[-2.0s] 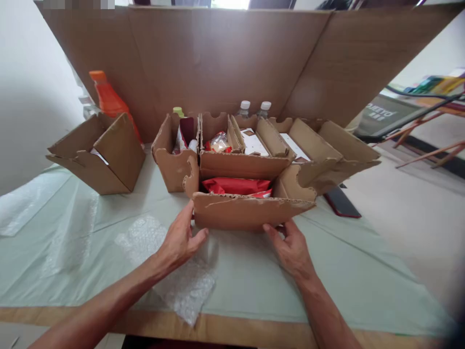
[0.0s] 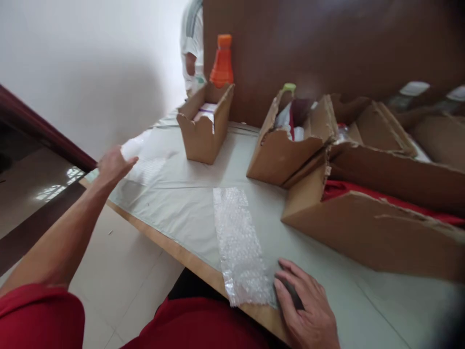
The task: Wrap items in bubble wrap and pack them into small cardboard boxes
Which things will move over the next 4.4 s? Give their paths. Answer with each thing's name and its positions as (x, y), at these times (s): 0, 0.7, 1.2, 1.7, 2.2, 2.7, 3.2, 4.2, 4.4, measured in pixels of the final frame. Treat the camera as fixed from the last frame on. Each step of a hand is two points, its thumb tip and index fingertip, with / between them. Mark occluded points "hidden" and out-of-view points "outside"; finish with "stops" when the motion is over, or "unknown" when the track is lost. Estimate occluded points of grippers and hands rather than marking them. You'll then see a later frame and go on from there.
cardboard box with red snack bags: (378, 213) (378, 213) (378, 213) (378, 213) (378, 213) (378, 213) (378, 213) (378, 213) (464, 256)
bubble wrap sheet: (241, 247) (240, 249) (247, 248) (247, 246) (253, 248) (255, 259) (256, 276) hidden hidden
right hand: (287, 292)/(282, 286) (266, 319)/(258, 312) (261, 286)/(257, 264) (250, 294)/(242, 286) (257, 293)/(253, 280) (266, 282)/(266, 267) (268, 275)/(260, 262) unknown

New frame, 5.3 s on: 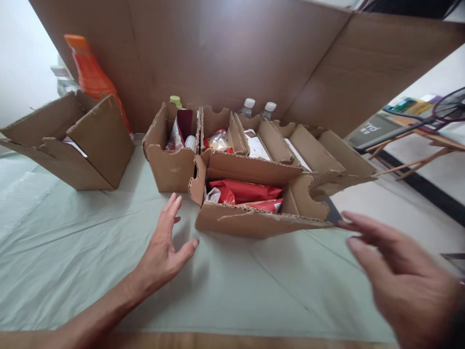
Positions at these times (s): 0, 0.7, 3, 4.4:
cardboard box with red snack bags: (254, 202) (204, 198) (101, 228) (120, 202)
left hand: (195, 236)/(183, 196) (143, 268)/(133, 224) (116, 342)/(79, 309) (96, 268)/(101, 253)
right hand: (341, 229)/(341, 208) (239, 251)/(240, 233) (176, 266)/(173, 246) (137, 270)/(146, 235)

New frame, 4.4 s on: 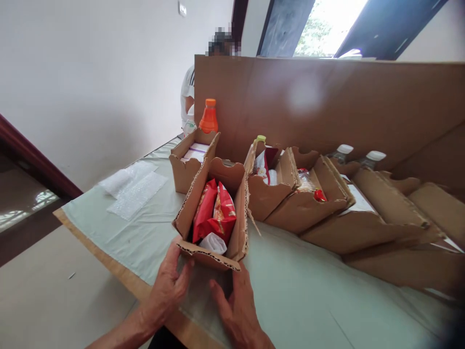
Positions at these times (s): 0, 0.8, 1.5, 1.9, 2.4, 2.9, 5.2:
cardboard box with red snack bags: (214, 215) (205, 214) (210, 204) (226, 173) stops
bubble wrap sheet: (138, 195) (138, 195) (138, 195) (138, 195) (138, 195) hidden (172, 208)
left hand: (187, 262)/(188, 251) (181, 256)/(178, 254) (183, 242)/(182, 229) (196, 203)/(192, 202) (218, 209)/(222, 203) (184, 166)/(185, 152) (164, 236)/(168, 237)
right hand: (214, 282)/(228, 252) (215, 281)/(224, 245) (215, 274)/(228, 237) (223, 254)/(224, 231) (222, 259)/(215, 244) (222, 256)/(215, 249) (316, 317)/(315, 293)

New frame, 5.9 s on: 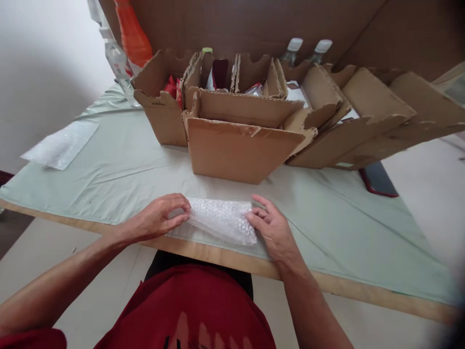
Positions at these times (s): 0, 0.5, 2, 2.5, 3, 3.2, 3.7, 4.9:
bubble wrap sheet: (220, 220) (226, 213) (221, 205) (231, 201) (232, 200) (232, 212) (224, 212) (228, 212)
left hand: (188, 216)/(190, 218) (202, 217)/(214, 214) (213, 212)/(220, 197) (216, 218)/(224, 203) (202, 213)/(216, 206) (199, 198)/(206, 189) (211, 223)/(222, 206) (194, 202)/(191, 179)
right hand: (247, 210)/(249, 195) (243, 208)/(238, 192) (224, 208)/(220, 192) (248, 215)/(242, 201) (263, 205)/(251, 203) (261, 200)/(252, 199) (223, 226)/(218, 211) (263, 202)/(266, 192)

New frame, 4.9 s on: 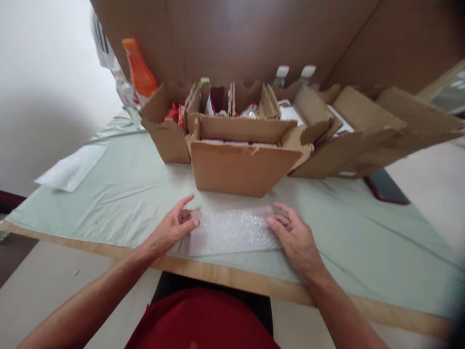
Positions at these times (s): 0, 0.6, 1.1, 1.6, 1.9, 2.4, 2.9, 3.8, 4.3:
cardboard box with white and purple cartons: (243, 157) (243, 157) (243, 157) (243, 157) (243, 157) (245, 157) (191, 176) (112, 163) (138, 125)
bubble wrap sheet: (232, 231) (235, 235) (245, 141) (247, 151) (241, 151) (135, 112) stops
left hand: (198, 221)/(194, 197) (196, 234)/(208, 235) (223, 125)/(198, 146) unknown
right hand: (268, 219)/(270, 208) (285, 247)/(267, 236) (290, 142)/(274, 150) (290, 127)/(284, 129) unknown

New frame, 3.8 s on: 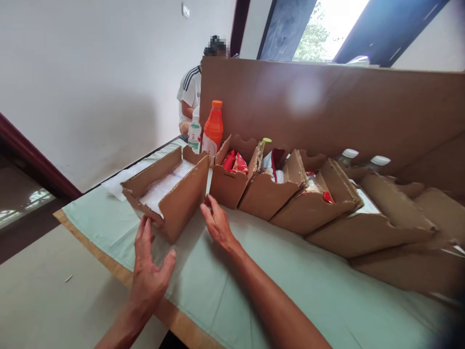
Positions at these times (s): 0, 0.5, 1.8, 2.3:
cardboard box with white and purple cartons: (171, 194) (201, 164) stops
left hand: (173, 247)/(152, 218) (214, 223)/(203, 197) (212, 211)/(207, 194) (209, 212)/(209, 206)
right hand: (201, 205)/(201, 194) (207, 224)/(199, 218) (234, 179)/(230, 181) (248, 225)/(244, 215)

